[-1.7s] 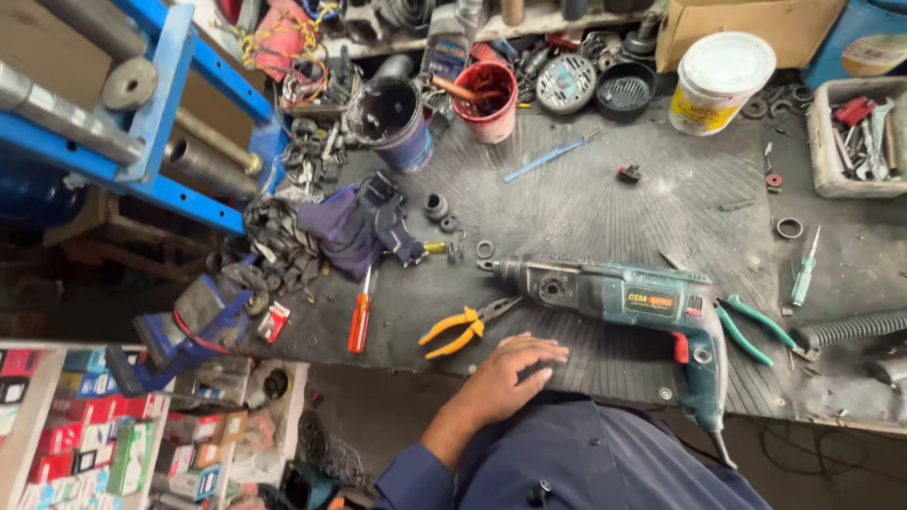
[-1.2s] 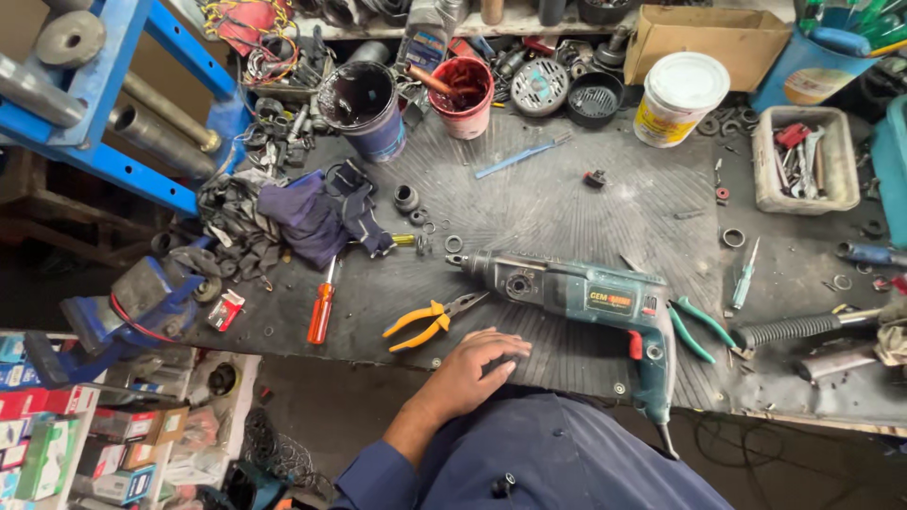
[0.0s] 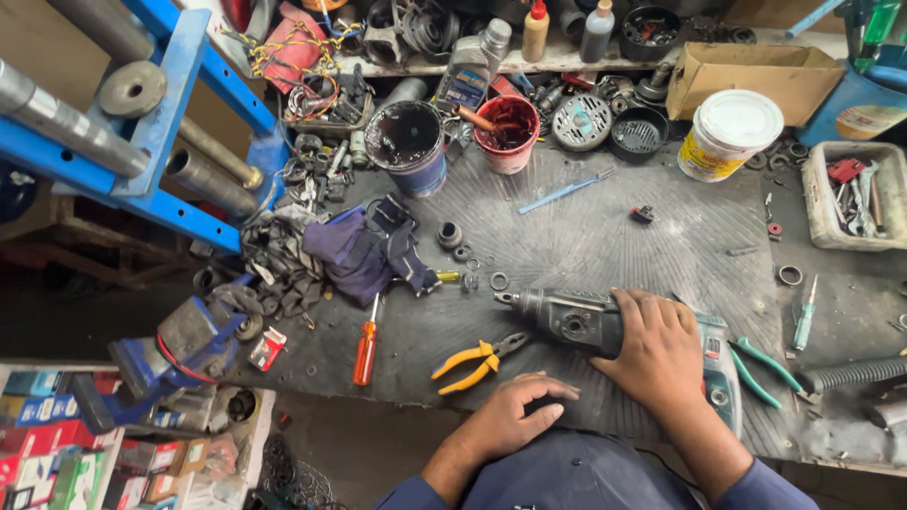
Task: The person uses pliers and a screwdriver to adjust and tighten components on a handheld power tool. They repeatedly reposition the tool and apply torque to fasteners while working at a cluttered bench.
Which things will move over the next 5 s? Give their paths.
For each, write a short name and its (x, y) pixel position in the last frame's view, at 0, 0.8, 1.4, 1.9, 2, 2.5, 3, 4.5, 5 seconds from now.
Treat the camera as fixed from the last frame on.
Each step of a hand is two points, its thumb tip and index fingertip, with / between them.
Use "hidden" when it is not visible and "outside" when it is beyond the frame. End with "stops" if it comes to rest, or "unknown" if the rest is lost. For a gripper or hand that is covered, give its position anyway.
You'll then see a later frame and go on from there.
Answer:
teal corded hammer drill: (638, 329) (643, 371) (639, 366) (639, 368) (639, 370) (638, 370) (637, 368) (655, 295) (645, 338)
yellow-handled needle-nose pliers: (485, 357) (452, 373) (415, 338) (443, 363) (416, 372) (415, 426) (437, 433) (470, 392) (465, 391)
left hand: (556, 411)/(568, 396) (446, 391)/(458, 368) (422, 362)/(411, 323) (451, 391)/(462, 366) (417, 412)/(437, 380) (439, 468)/(448, 403) (461, 456)/(467, 406) (471, 428)/(481, 382) (467, 427)/(474, 379)
right hand: (594, 359)/(620, 292) (611, 391)/(616, 322) (594, 385)/(613, 318) (593, 385)/(613, 318) (592, 384)/(614, 319) (594, 386)/(613, 320) (591, 381)/(613, 320) (605, 274)/(636, 267) (631, 357)/(630, 300)

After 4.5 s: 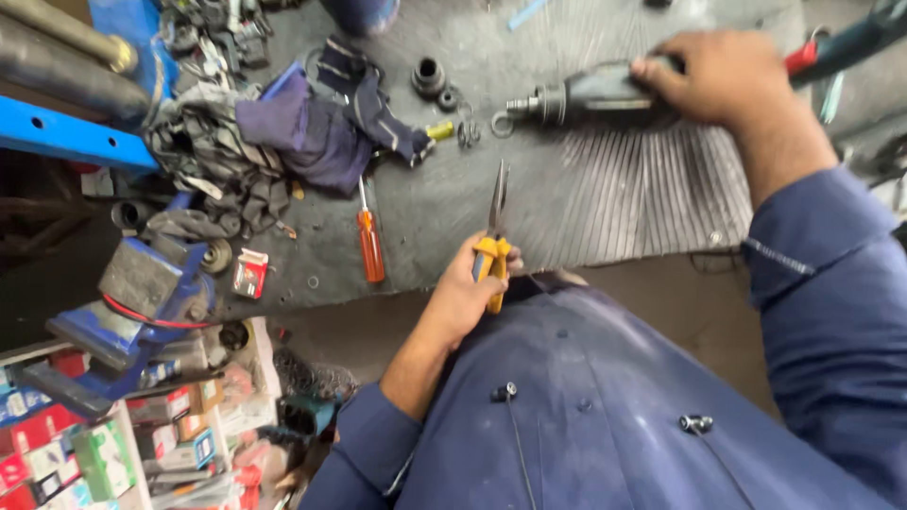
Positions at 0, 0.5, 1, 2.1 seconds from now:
teal corded hammer drill: (687, 85) (677, 139) (681, 157) (676, 126)
yellow-handled needle-nose pliers: (493, 246) (489, 248) (485, 245) (514, 195)
left hand: (502, 281)/(499, 235) (500, 282)/(492, 233) (507, 230)/(488, 207) (528, 212)/(507, 177)
right hand: (628, 72)/(655, 58) (656, 166)/(659, 99) (650, 198)/(640, 126) (642, 169)/(644, 84)

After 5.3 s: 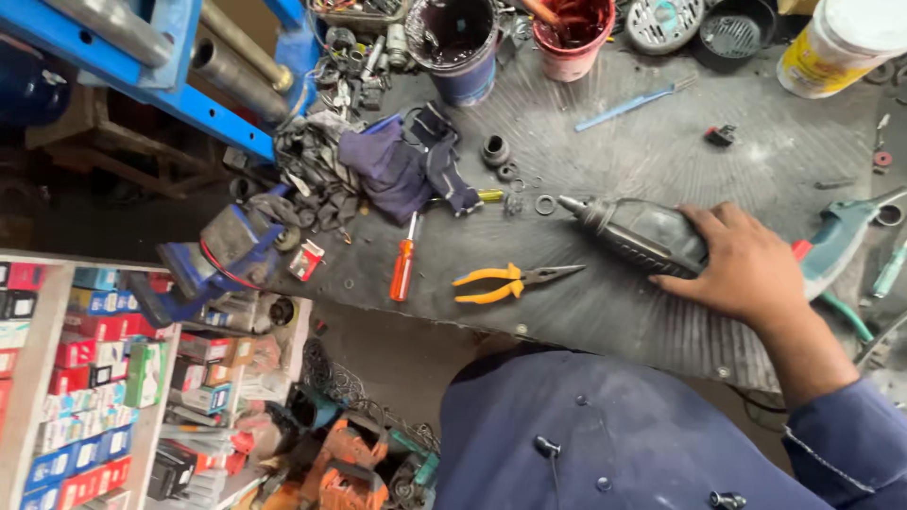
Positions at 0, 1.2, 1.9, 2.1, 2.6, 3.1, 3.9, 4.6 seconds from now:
teal corded hammer drill: (697, 252) (686, 290) (670, 332) (674, 350) (671, 343) (667, 344) (665, 334) (671, 296)
yellow-handled needle-nose pliers: (510, 282) (510, 282) (511, 279) (479, 295) (466, 282) (469, 284) (474, 246) (449, 281)
left hand: outside (480, 216)/(478, 207) (504, 306)/(504, 258) (466, 317)/(463, 287) (446, 281)/(459, 266) (449, 282)/(455, 272) (469, 262)/(461, 252) (457, 295)/(465, 286)
right hand: (656, 282)/(684, 210) (638, 306)/(673, 251) (625, 338)/(658, 304) (622, 357)/(648, 336) (626, 354)/(640, 328) (629, 356)/(639, 326) (627, 358)/(639, 310) (620, 337)/(637, 268)

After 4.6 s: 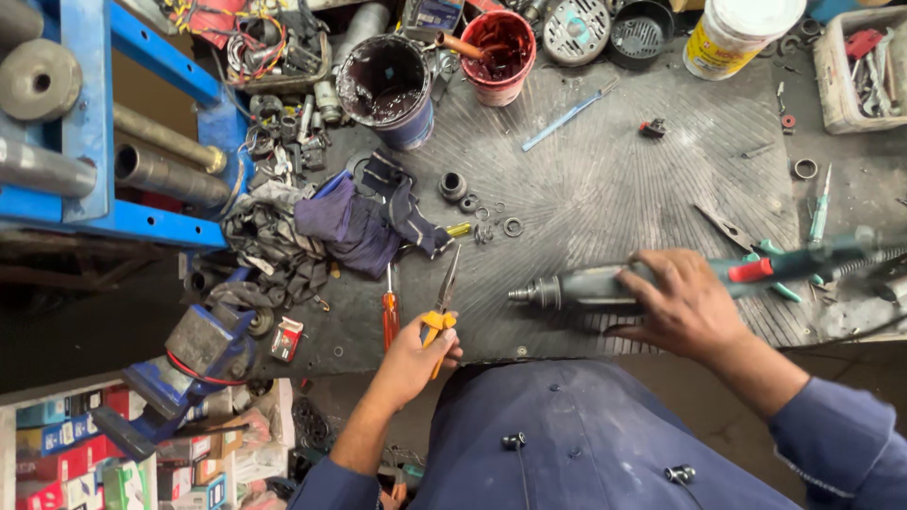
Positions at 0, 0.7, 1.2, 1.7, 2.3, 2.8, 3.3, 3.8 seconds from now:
teal corded hammer drill: (652, 286) (659, 296) (675, 280) (689, 276) (690, 258) (662, 275) (651, 309) (650, 312)
yellow-handled needle-nose pliers: (438, 319) (499, 327) (501, 377) (520, 352) (467, 323) (443, 338) (444, 320) (458, 305)
left hand: (450, 331)/(455, 319) (499, 358)/(493, 311) (509, 398)/(483, 348) (525, 335)/(511, 298) (480, 340)/(453, 315) (447, 360)/(438, 323) (421, 333)/(450, 298) (445, 312)/(472, 283)
right hand: (615, 333)/(616, 268) (630, 330)/(615, 248) (669, 302)/(635, 232) (699, 282)/(654, 219) (690, 259)/(659, 211) (624, 320)/(610, 251) (621, 342)/(600, 284) (619, 343)/(598, 281)

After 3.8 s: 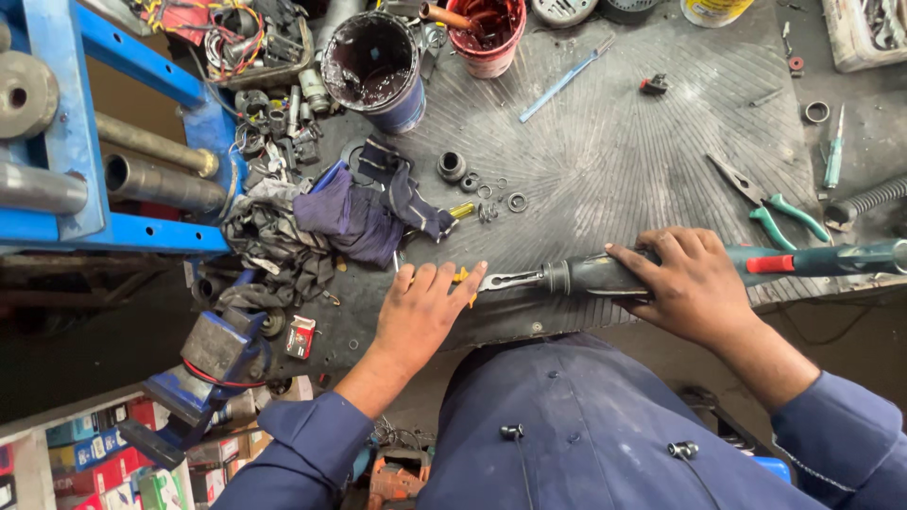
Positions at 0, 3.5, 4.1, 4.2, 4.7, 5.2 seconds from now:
teal corded hammer drill: (663, 273) (669, 251) (669, 251) (669, 251) (669, 251) (653, 257)
yellow-handled needle-nose pliers: (468, 285) (472, 256) stops
right hand: (635, 308)/(609, 247) (628, 395)/(632, 384) (653, 472)/(662, 465) (651, 462)/(660, 451) (722, 352)/(734, 337) (747, 253)/(835, 217)

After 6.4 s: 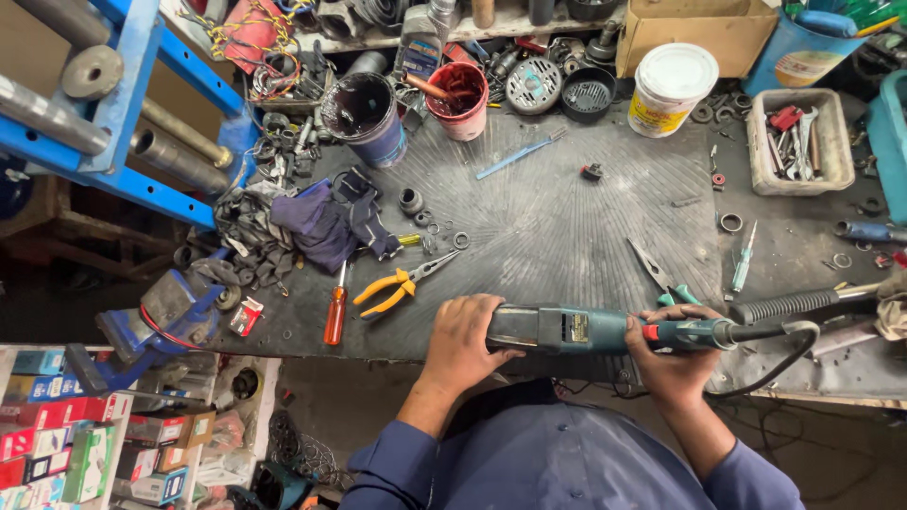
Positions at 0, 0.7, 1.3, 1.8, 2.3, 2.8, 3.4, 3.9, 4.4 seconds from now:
left hand: (521, 355)/(499, 299) (522, 354)/(498, 297) (522, 354)/(497, 297) (520, 353)/(496, 295) (523, 355)/(500, 298) (508, 358)/(483, 293) (474, 346)/(461, 303) stops
right hand: (632, 321)/(684, 309) (632, 324)/(688, 307) (632, 322)/(683, 306) (631, 322)/(684, 306) (630, 321)/(672, 310) (633, 322)/(677, 309) (627, 323)/(656, 303) (634, 332)/(648, 319) (636, 333)/(649, 321)

